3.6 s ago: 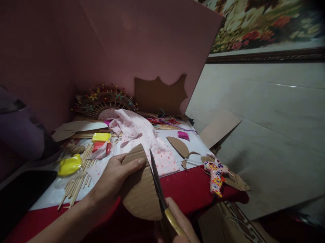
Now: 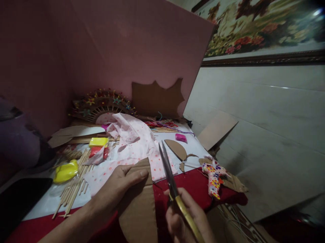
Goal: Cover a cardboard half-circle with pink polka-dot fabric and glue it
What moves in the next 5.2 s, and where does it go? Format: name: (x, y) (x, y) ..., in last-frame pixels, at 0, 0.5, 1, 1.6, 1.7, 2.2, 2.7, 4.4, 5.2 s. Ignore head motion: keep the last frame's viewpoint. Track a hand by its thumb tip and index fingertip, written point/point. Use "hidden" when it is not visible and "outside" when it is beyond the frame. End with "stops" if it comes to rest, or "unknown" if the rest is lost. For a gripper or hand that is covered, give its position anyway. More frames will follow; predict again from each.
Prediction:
cardboard half-circle: (139, 204) (140, 198) (133, 210) (148, 171) (149, 168) (150, 162) (152, 161) (187, 155) (159, 164)
gold-handled scissors: (175, 194) (177, 144) stops
left hand: (151, 171)/(148, 181) (144, 163)/(140, 172) (143, 164)/(141, 174) (149, 172)/(153, 182) (149, 173)/(152, 185) (146, 172)/(148, 175) (150, 169)/(148, 161) (158, 188)/(161, 197) (161, 192)/(165, 186)
right hand: (171, 208)/(167, 193) (176, 145)/(179, 142) (152, 147)/(154, 158) (161, 150)/(166, 153) (162, 150)/(167, 151) (165, 152)/(169, 147) (165, 153)/(165, 151) (204, 166)/(205, 162) (172, 163)/(172, 161)

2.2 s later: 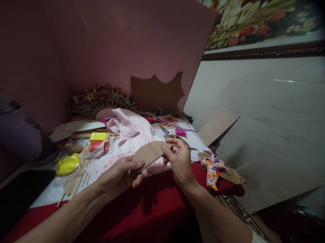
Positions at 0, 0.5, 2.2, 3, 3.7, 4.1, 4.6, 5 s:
cardboard half-circle: (149, 155) (151, 153) (186, 148) (158, 157) (157, 161) (158, 158) stops
left hand: (146, 164)/(147, 167) (149, 161)/(148, 154) (158, 179)/(160, 188) (160, 183)/(164, 177) (148, 168)/(155, 165) (150, 169)/(155, 163) (149, 168)/(154, 163) (153, 166)/(155, 165)
right hand: (164, 145)/(168, 141) (164, 146)/(164, 144) (202, 158)/(204, 155) (171, 156)/(171, 154) (179, 167)/(173, 163) (173, 172)/(167, 165) (167, 185)/(164, 179) (161, 175)/(158, 165)

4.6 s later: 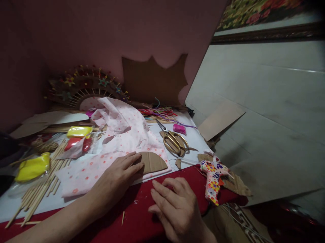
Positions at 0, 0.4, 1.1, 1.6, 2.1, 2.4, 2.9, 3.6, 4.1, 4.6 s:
cardboard half-circle: (148, 163) (148, 162) (142, 164) (144, 164) (144, 162) (144, 162) (147, 162) (145, 163) (143, 164) (140, 164)
left hand: (136, 174)/(143, 167) (141, 173)/(143, 170) (128, 165)/(131, 160) (132, 173)/(136, 166) (127, 171)/(136, 167) (128, 172)/(135, 171) (126, 174)/(145, 168) (121, 175)/(140, 170) (123, 175)/(139, 171) (124, 177)/(134, 165)
right hand: (155, 203)/(152, 193) (150, 186)/(146, 172) (150, 187)/(146, 172) (150, 185)/(148, 170) (149, 187)/(146, 172) (156, 181)/(150, 169) (184, 169)/(173, 163) (180, 166)/(169, 169) (161, 172)/(154, 166) (152, 181)/(143, 169)

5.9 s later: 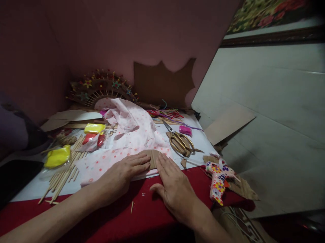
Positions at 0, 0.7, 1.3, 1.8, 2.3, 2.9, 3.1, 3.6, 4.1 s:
cardboard half-circle: (151, 159) (150, 161) (151, 160) (144, 165) (150, 164) (140, 165) (136, 166) (148, 164) (134, 165)
pink polka-dot fabric: (132, 134) (132, 134) (132, 134) (132, 134) (132, 134) (132, 134) (132, 134) (135, 137) (113, 140)
left hand: (136, 172)/(155, 166) (144, 173)/(162, 165) (141, 173)/(159, 168) (138, 178)/(153, 180) (137, 179)/(148, 182) unknown
right hand: (154, 180)/(157, 157) (149, 177)/(152, 152) (147, 184)/(152, 161) (145, 164)/(143, 159) (138, 128)/(143, 131) (75, 125)/(76, 126) (74, 115)/(79, 113) (135, 106)/(132, 106) (83, 127)/(88, 125)

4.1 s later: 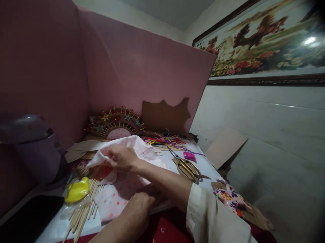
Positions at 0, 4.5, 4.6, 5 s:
cardboard half-circle: (152, 195) hidden (166, 184) (166, 185)
pink polka-dot fabric: (124, 169) (133, 169) stops
bunch of colorful pipe cleaners: (166, 142) (155, 139) stops
right hand: (107, 157)/(110, 155) (164, 141)/(164, 139) (165, 143)/(164, 140) unknown

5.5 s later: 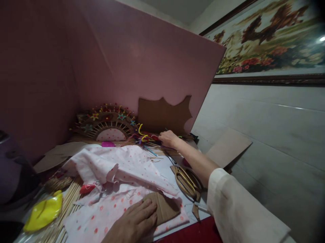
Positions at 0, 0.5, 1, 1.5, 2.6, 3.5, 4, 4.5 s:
cardboard half-circle: (160, 208) (162, 212) (161, 225) (161, 225) (157, 220) (155, 217) (154, 218) (160, 221)
small dark thread snips: hidden (169, 140) outside outside outside (165, 218) (165, 217) (194, 224)
bunch of colorful pipe cleaners: (151, 138) (161, 144) stops
left hand: (145, 230)/(161, 218) (148, 228)/(167, 220) outside outside (147, 228)/(148, 235) (147, 227)/(148, 237) (147, 232)/(155, 238) (150, 229)/(157, 228)
right hand: (160, 142)/(159, 138) (179, 146)/(181, 149) unknown

